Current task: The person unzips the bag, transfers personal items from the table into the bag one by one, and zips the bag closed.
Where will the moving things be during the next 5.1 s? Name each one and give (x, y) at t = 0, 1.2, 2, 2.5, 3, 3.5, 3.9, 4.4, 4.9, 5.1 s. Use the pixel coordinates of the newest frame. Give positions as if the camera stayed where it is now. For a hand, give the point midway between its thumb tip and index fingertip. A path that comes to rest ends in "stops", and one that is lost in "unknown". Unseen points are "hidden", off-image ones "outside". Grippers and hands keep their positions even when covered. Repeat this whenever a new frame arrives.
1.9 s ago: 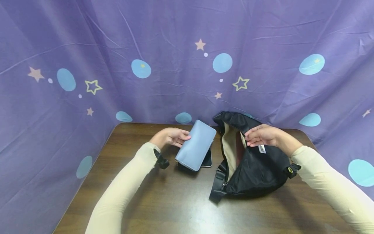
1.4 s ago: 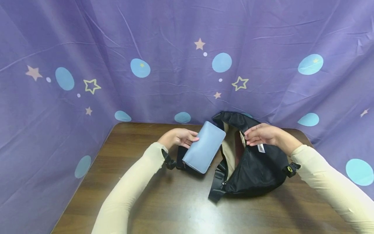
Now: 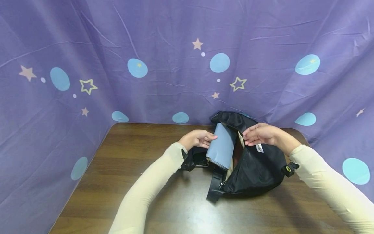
light blue wallet: (222, 146) (228, 150) (229, 152) (231, 151) (232, 151) stops
left hand: (213, 137) (221, 145) (218, 147) (220, 148) (221, 148) (223, 148) (224, 149) (224, 149) (226, 149) (227, 149)

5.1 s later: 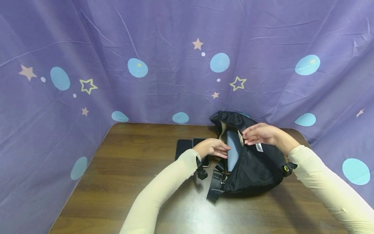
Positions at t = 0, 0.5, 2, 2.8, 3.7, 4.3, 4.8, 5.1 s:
black smartphone: (183, 147) (183, 147) (183, 147) (183, 147) (183, 147) (183, 147) (183, 147) (183, 158)
left hand: (227, 149) (229, 149) (230, 146) (231, 147) (232, 148) (213, 138) (186, 137) (185, 141)

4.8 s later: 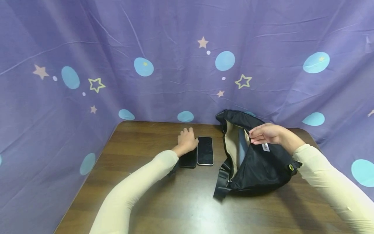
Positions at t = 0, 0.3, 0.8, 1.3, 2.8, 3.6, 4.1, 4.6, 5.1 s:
black smartphone: (188, 157) (187, 155) (186, 155) (186, 154) (182, 151) (183, 152) (181, 153) (180, 152) hidden
left hand: (191, 135) (190, 140) (189, 142) (189, 142) (185, 142) (186, 141) (180, 142) (175, 145) unknown

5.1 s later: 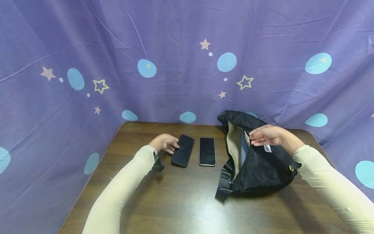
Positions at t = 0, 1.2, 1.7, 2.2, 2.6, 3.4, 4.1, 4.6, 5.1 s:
black smartphone: hidden (183, 151) (184, 152) (185, 150) (190, 148) (199, 147) (209, 146) (215, 145) (223, 145)

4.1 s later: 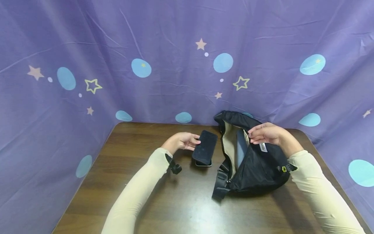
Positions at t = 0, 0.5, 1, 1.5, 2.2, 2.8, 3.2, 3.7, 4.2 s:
black smartphone: (205, 147) (211, 146) (219, 146) (227, 147) (233, 147) (237, 145) (238, 146) (239, 147) (241, 145)
right hand: (245, 135) (244, 136) (246, 135) (246, 135) (250, 134) (251, 135) (254, 135) stops

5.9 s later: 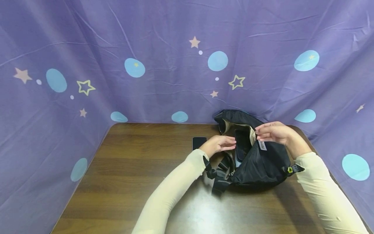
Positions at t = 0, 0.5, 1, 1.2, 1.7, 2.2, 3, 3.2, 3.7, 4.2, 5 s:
silver-edged smartphone: (199, 143) (199, 143) (199, 143) (199, 143) (199, 143) (199, 143) (199, 143) (199, 157) (197, 156) stops
left hand: (231, 141) (235, 141) (232, 140) (229, 140) (220, 138) (205, 139) (195, 140) (197, 142) (200, 145) (198, 145) (195, 146)

